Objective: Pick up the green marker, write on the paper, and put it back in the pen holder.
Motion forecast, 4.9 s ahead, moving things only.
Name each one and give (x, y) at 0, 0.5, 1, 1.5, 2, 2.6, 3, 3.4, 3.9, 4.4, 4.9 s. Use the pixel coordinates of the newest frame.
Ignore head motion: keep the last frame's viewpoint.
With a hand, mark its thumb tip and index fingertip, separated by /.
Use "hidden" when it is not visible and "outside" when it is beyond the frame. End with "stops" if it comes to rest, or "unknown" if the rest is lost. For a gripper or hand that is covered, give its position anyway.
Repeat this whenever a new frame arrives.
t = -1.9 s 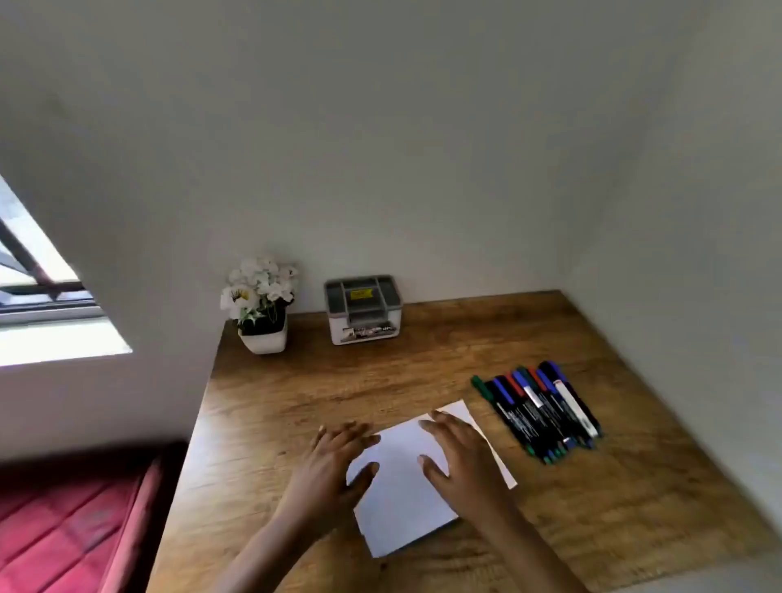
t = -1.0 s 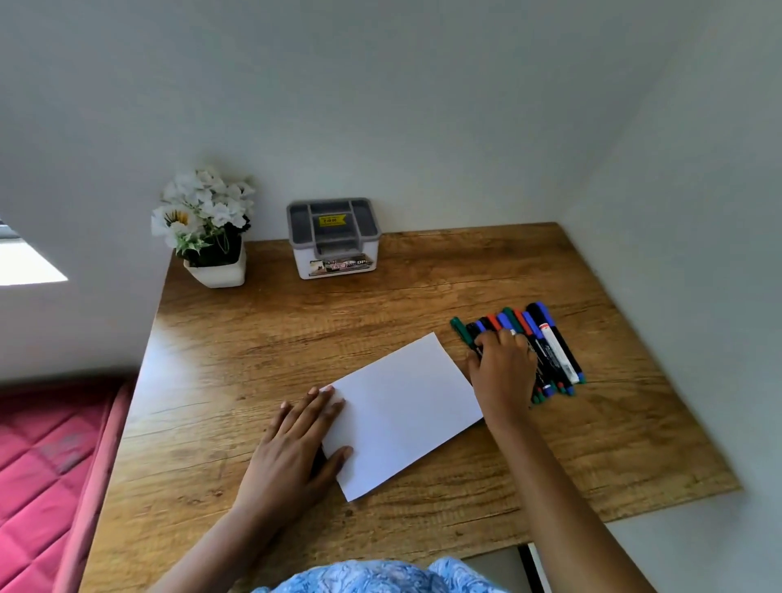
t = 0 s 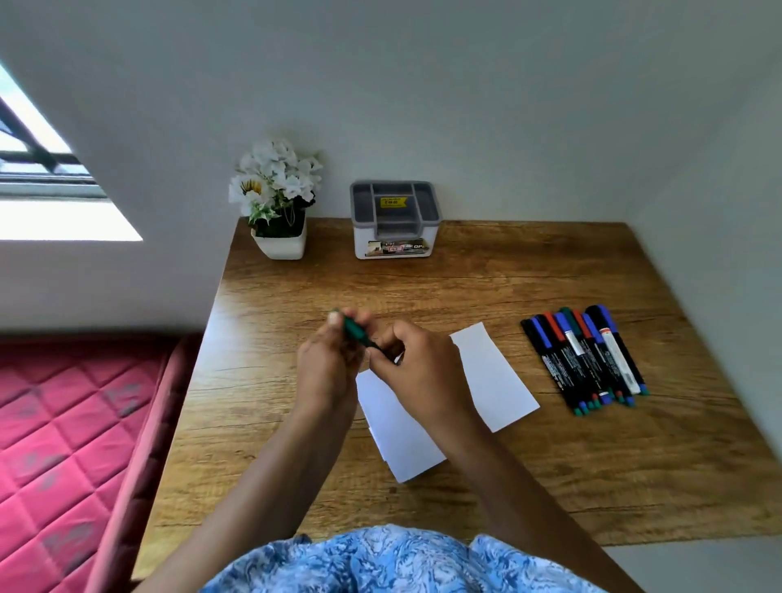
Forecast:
green marker: (380, 350) (411, 354) (390, 371) (387, 377) (385, 377) (389, 378) (392, 377) (395, 378) (395, 377) (398, 376) (418, 360)
left hand: (327, 311)/(346, 310) (339, 407)/(347, 390) (347, 423)/(357, 404) (344, 415)/(354, 391) stops
right hand: (367, 349)/(377, 352) (421, 351)/(400, 337) (368, 374)/(368, 371) (364, 381)/(367, 381) (363, 379)/(366, 380) (366, 381)/(366, 381) (367, 379)/(369, 379) (370, 378)/(372, 377) (369, 377)/(370, 377) (371, 378)/(374, 377) (387, 363)/(385, 360)

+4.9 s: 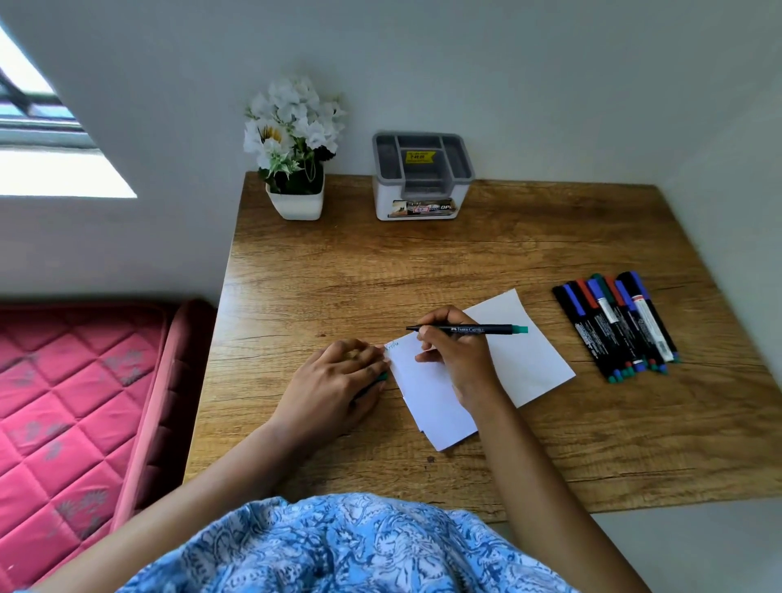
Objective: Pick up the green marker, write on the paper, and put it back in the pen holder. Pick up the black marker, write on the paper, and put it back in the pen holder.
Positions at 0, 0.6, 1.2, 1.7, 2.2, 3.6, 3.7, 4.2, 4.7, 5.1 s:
green marker: (464, 329) (457, 336) (431, 323) (425, 321) (408, 312) (386, 148) stops
black marker: (584, 333) (584, 333) (584, 333) (584, 333) (584, 333) (584, 333) (584, 333) (584, 333) (575, 318) (460, 368)
left hand: (380, 383)/(385, 363) (340, 298)/(355, 294) (355, 287)/(371, 284) (368, 291)/(383, 281) (364, 263)/(381, 257) (357, 323)/(347, 282) (359, 325)/(348, 283) (381, 352)/(366, 317) (402, 375)/(373, 319) (409, 321)/(416, 307)
right hand: (420, 331)/(420, 328) (429, 323)/(423, 321) (409, 320)/(416, 318) (398, 325)/(404, 317) (425, 299)/(412, 290) (413, 191)/(413, 183) (439, 229)/(440, 220) (578, 320)/(589, 307) (557, 307)/(569, 304) (436, 339)/(430, 340)

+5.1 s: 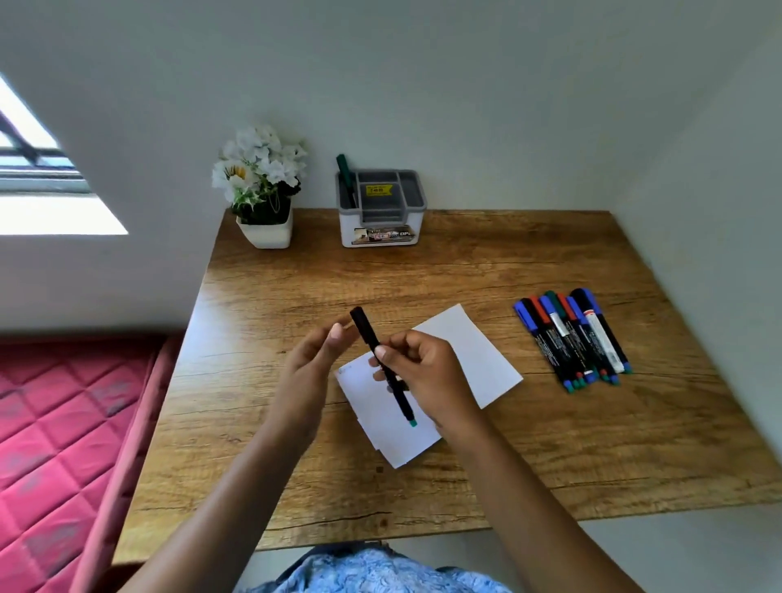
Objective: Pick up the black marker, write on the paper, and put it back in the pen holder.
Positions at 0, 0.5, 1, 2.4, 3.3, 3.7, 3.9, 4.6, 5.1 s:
black marker: (384, 367) (360, 351) (370, 362) (394, 356) (393, 356) (396, 352) stops
left hand: (348, 329)/(361, 319) (338, 311)/(346, 313) (340, 310)/(348, 313) (348, 400)/(352, 381) stops
right hand: (377, 347)/(373, 349) (359, 336)/(358, 355) (363, 334)/(359, 355) (364, 363)/(367, 361) (360, 364)/(361, 362) (363, 363)/(363, 360) stops

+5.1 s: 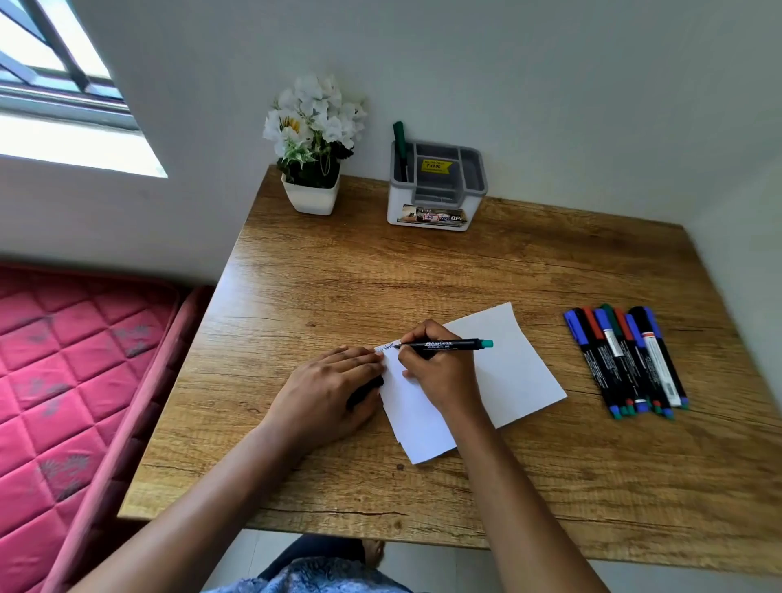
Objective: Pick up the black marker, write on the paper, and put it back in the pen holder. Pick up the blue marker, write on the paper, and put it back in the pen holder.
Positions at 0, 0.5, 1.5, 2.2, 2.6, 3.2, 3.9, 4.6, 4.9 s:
black marker: (442, 345) (444, 346) (482, 301) (475, 294) (445, 300) (422, 107) (402, 151) stops
blue marker: (593, 363) (593, 363) (593, 363) (593, 363) (593, 363) (593, 363) (593, 363) (586, 346) (571, 351)
left hand: (378, 390)/(382, 368) (380, 388)/(384, 366) (387, 259)/(400, 257) (412, 235)/(428, 230) (394, 268)/(399, 259) (366, 325)/(355, 291) (368, 327)/(352, 287) (377, 343)/(357, 292) (377, 352)/(360, 295)
right hand: (400, 349)/(403, 347) (403, 348)/(405, 346) (459, 288)/(460, 287) (469, 288)/(458, 267) (433, 295)/(432, 277) (415, 117)/(423, 110) (432, 217)/(435, 206) (587, 342)/(594, 338) (569, 339)/(578, 341)

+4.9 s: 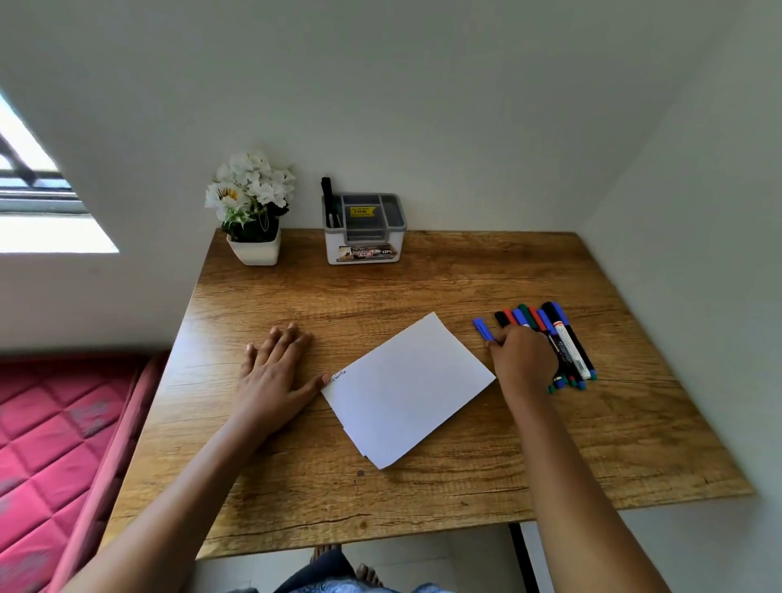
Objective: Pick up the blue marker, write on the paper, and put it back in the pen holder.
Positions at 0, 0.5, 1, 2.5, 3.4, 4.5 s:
blue marker: (497, 347) (381, 373) (353, 369) (394, 349) (389, 360) (386, 355)
left hand: (327, 374)/(309, 329) (333, 340)/(337, 333) (326, 332)/(341, 328) (332, 406)/(338, 388) (340, 408)/(344, 385) (341, 404)/(346, 382)
right hand: (494, 337)/(502, 339) (363, 357)/(374, 357) (340, 356)/(342, 362) (399, 342)/(379, 323) (359, 368)/(357, 363) (357, 367)/(357, 364)

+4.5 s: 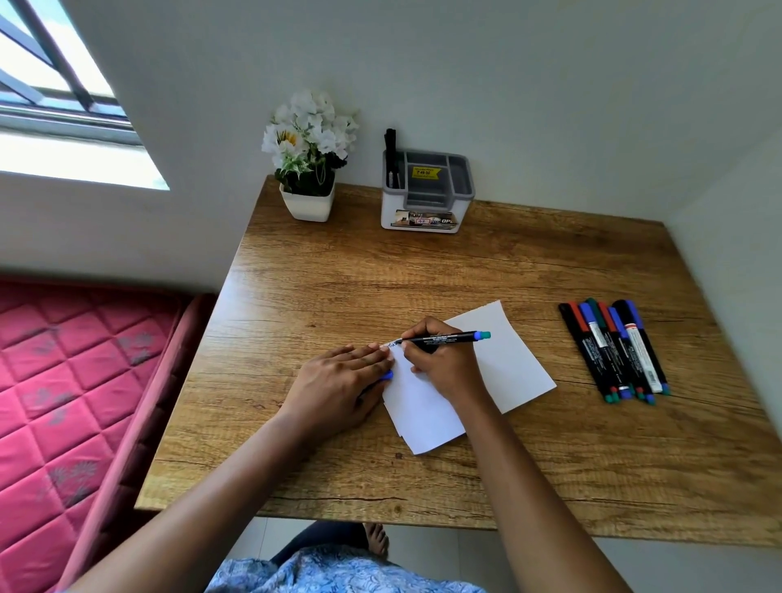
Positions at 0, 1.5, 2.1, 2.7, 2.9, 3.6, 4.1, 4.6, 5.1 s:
blue marker: (442, 339) (448, 337) (448, 337) (475, 323) (480, 324) (452, 319) (468, 301) (446, 277) (422, 130)
left hand: (385, 381)/(390, 358) (385, 381)/(389, 358) (386, 381)/(390, 358) (386, 379)/(393, 359) (371, 318)/(380, 318) (393, 282)/(418, 279) (403, 263)/(426, 250) (404, 303)/(405, 286) (390, 353)/(391, 306)
right hand: (405, 344)/(405, 341) (410, 340)/(411, 339) (411, 340)/(413, 340) (431, 322)/(432, 317) (437, 317)/(431, 309) (427, 312)/(432, 305) (441, 301)/(451, 278) (440, 280)/(438, 261) (414, 132)/(423, 132)

